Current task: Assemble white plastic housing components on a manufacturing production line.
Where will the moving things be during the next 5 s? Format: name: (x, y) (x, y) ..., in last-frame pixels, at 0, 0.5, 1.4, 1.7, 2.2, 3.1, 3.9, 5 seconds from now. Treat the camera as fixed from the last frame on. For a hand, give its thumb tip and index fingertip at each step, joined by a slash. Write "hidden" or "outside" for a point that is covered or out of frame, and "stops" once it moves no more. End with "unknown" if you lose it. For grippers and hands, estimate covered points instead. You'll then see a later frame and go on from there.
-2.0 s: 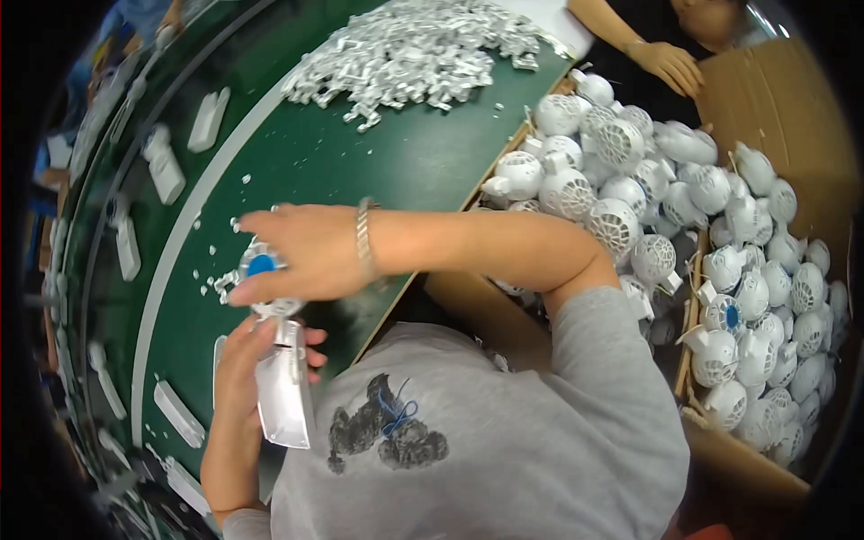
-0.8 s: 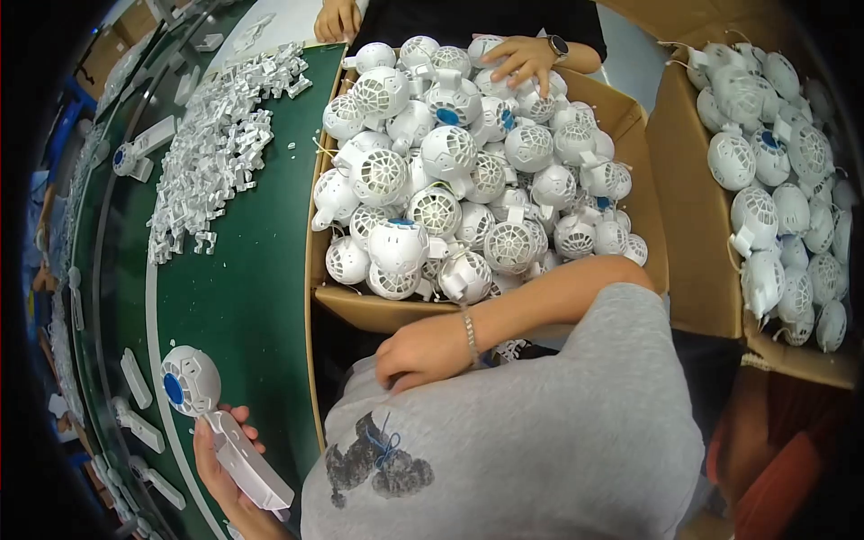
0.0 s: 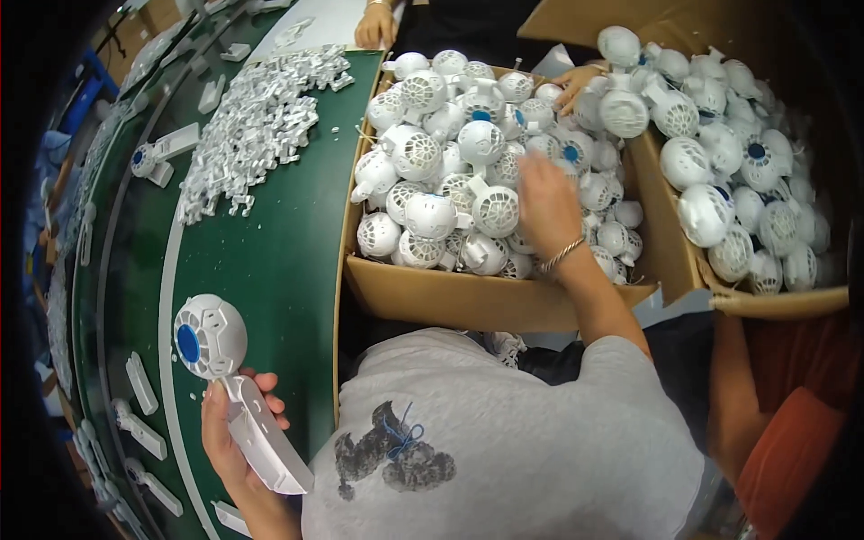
white handheld fan with blue center: (236, 387) (218, 434) outside outside outside outside outside (236, 537)
white plastic handle shell: (142, 385) (142, 385) (156, 430) (198, 461) (199, 474) stops
white plastic handle shell: (212, 94) (212, 94) (212, 94) (212, 94) (187, 176) (199, 420) (199, 450) (199, 450)
white plastic handle shell: hidden (158, 116) (158, 116) (158, 116) (158, 116) (158, 116) (158, 116) (128, 209)
left hand: (209, 379)/(240, 366) (192, 433)/(209, 408) outside outside/(209, 536) outside/(212, 538) outside/(211, 530) outside/(218, 536) outside/(225, 528)
right hand: (524, 182)/(523, 161) (485, 165)/(481, 149) (173, 445)/(166, 437) (224, 458)/(218, 460) (156, 205)/(151, 188) (218, 433)/(211, 436) (139, 287)/(127, 280) (133, 223)/(133, 189)

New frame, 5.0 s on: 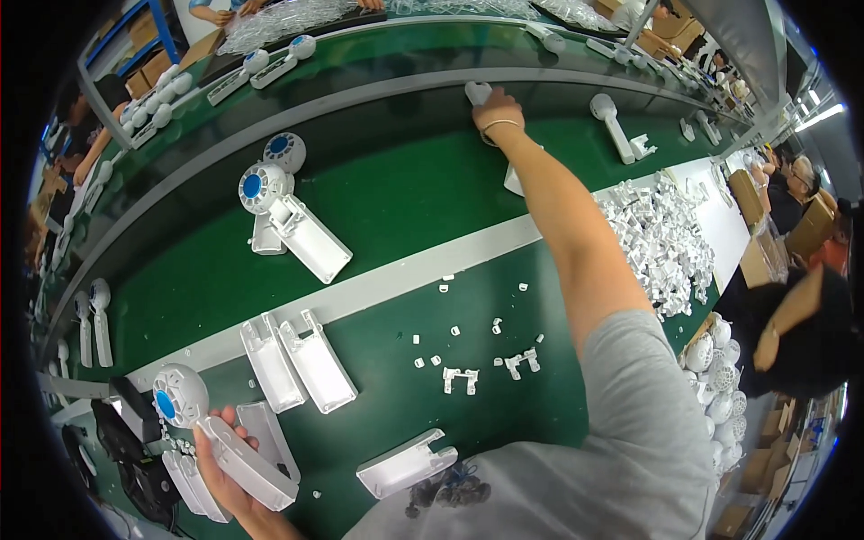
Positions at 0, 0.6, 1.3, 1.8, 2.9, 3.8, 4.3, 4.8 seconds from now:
white handheld fan with blue center: (216, 435) (223, 434) (225, 434) hidden hidden (243, 432) (264, 440) (523, 458)
white plastic handle shell: (479, 94) (476, 140) (487, 258) (525, 254) (555, 273) stops
white plastic handle shell: (516, 180) (516, 180) (516, 180) (516, 180) (379, 238) (360, 337) stops
white plastic handle shell: (641, 146) (641, 146) (641, 146) (641, 146) (641, 146) (508, 166) (407, 317) (402, 302)
right hand: (467, 107)/(496, 90) (520, 129)/(469, 128) (519, 231)/(493, 220) (538, 258)/(523, 242) (382, 297)/(379, 283) (502, 176)/(511, 163) (441, 347)/(432, 341) (692, 324)/(700, 305)

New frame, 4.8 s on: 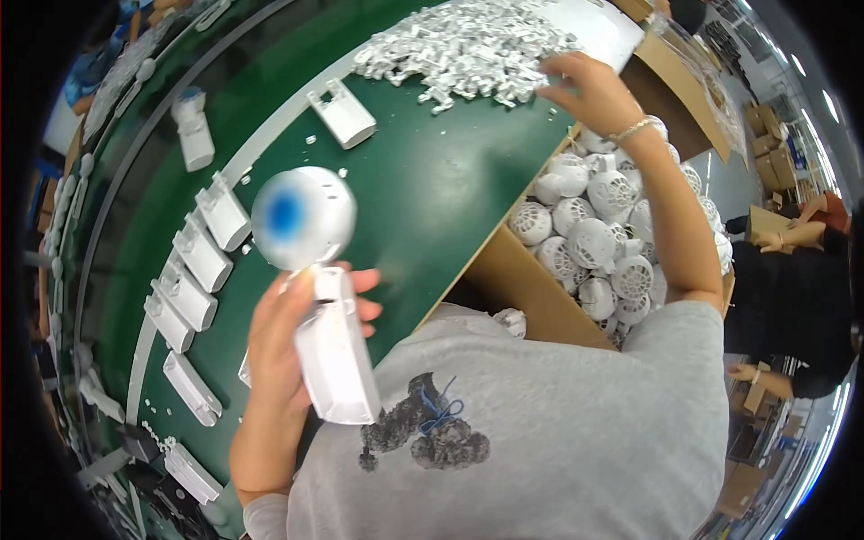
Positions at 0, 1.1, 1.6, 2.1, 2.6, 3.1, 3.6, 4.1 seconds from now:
white handheld fan with blue center: (328, 294) (392, 256) (391, 257) (390, 253) (383, 264) (394, 263) (418, 282) (194, 165)
small white plastic bracket: hidden (447, 116) (423, 245) (416, 233) (394, 257) (393, 260) (408, 276) (192, 162)
left hand: (301, 273)/(336, 261) (390, 240)/(402, 239) (392, 245)/(406, 240) (390, 249)/(401, 237) (372, 248)/(402, 239) (400, 258)/(409, 242) (432, 281)/(430, 253) (201, 161)/(207, 149)
right hand: (546, 92)/(545, 69) (449, 121)/(449, 112) (421, 263)/(401, 252) (423, 253)/(402, 233) (420, 264)/(386, 246) (439, 234)/(418, 179) (417, 281)/(385, 178) (338, 100)/(334, 67)

